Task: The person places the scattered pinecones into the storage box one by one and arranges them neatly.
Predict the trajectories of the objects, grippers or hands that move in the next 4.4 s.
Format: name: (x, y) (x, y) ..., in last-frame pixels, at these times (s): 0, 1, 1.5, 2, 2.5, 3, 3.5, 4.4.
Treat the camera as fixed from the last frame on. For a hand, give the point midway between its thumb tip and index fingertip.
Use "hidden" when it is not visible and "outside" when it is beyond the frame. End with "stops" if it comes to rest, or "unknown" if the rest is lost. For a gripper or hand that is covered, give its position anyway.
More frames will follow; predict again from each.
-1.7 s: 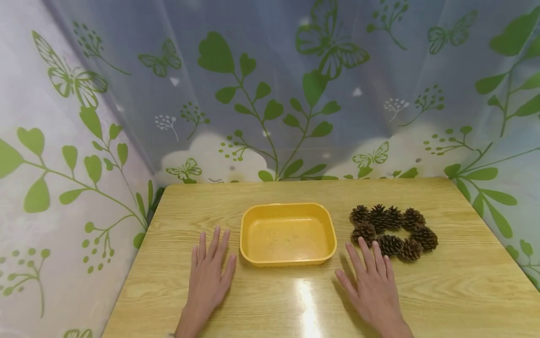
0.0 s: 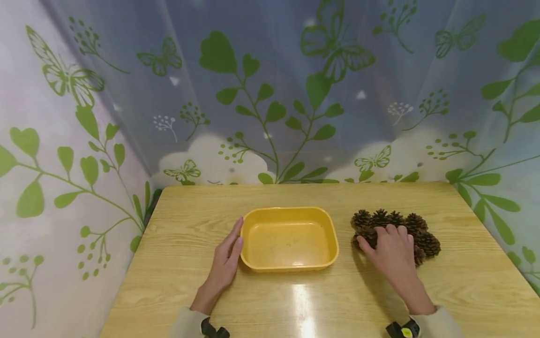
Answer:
brown pinecone: (366, 238) (366, 238) (366, 238) (366, 239) (364, 238) (361, 237) (359, 234) (353, 230)
right hand: (362, 232) (364, 234) (363, 235) (362, 235) (360, 235) (359, 233) (357, 230) (353, 226)

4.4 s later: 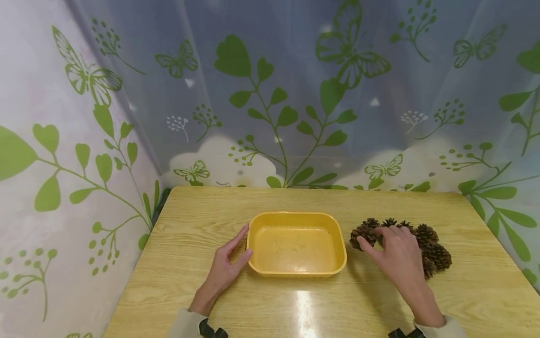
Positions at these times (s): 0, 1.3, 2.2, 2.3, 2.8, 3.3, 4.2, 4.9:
brown pinecone: (363, 238) (351, 235) (333, 232) (331, 231) (312, 235) (301, 234) (281, 232) (271, 234)
right hand: (362, 234) (349, 230) (330, 226) (327, 225) (309, 228) (298, 226) (279, 225) (271, 226)

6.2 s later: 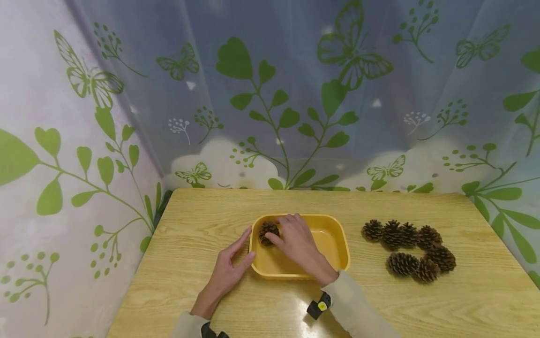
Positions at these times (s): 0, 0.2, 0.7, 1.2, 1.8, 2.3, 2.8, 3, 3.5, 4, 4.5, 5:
right hand: (271, 226) (274, 226) (279, 226) (288, 225) (303, 226) (316, 222) (329, 218) (336, 215) (348, 213) (359, 216) (367, 219) (370, 221)

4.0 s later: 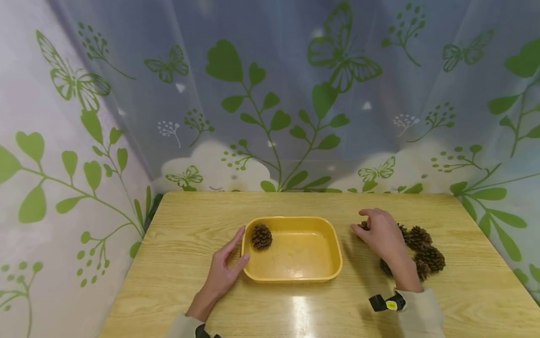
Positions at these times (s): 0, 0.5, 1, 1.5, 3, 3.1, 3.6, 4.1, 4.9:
brown pinecone: (364, 228) (365, 231) (365, 231) (365, 231) (360, 224) (359, 223) (355, 221) (350, 220) (336, 223)
right hand: (351, 217) (359, 220) (362, 222) (362, 223) (357, 217) (356, 216) (352, 215) (348, 214) (334, 218)

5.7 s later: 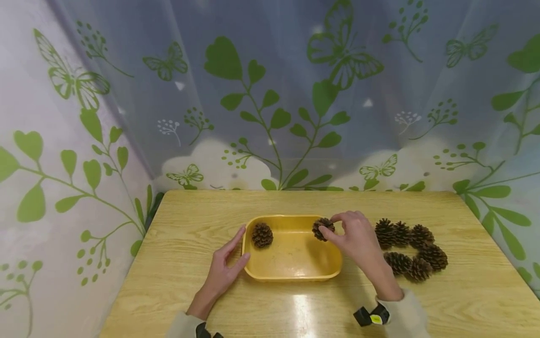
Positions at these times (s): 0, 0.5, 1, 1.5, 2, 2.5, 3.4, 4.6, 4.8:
brown pinecone: (323, 229) (315, 233) (303, 233) (293, 234) (288, 235) (286, 235) stops
right hand: (322, 223) (313, 227) (302, 227) (293, 227) (287, 229) (285, 229) (283, 228) (299, 226) (303, 227)

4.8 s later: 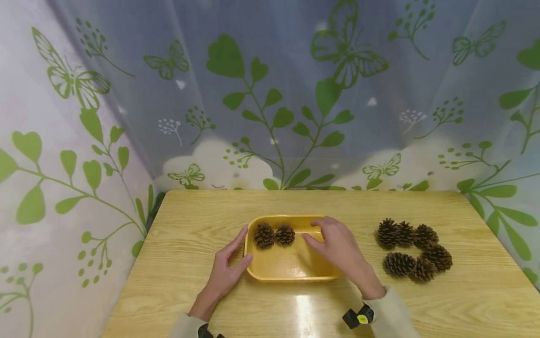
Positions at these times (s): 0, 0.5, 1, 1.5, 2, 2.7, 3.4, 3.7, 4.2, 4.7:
right hand: (305, 227) (315, 225) (327, 224) (347, 216) (356, 217) (374, 217) (382, 224) (382, 224) (381, 226) (378, 227)

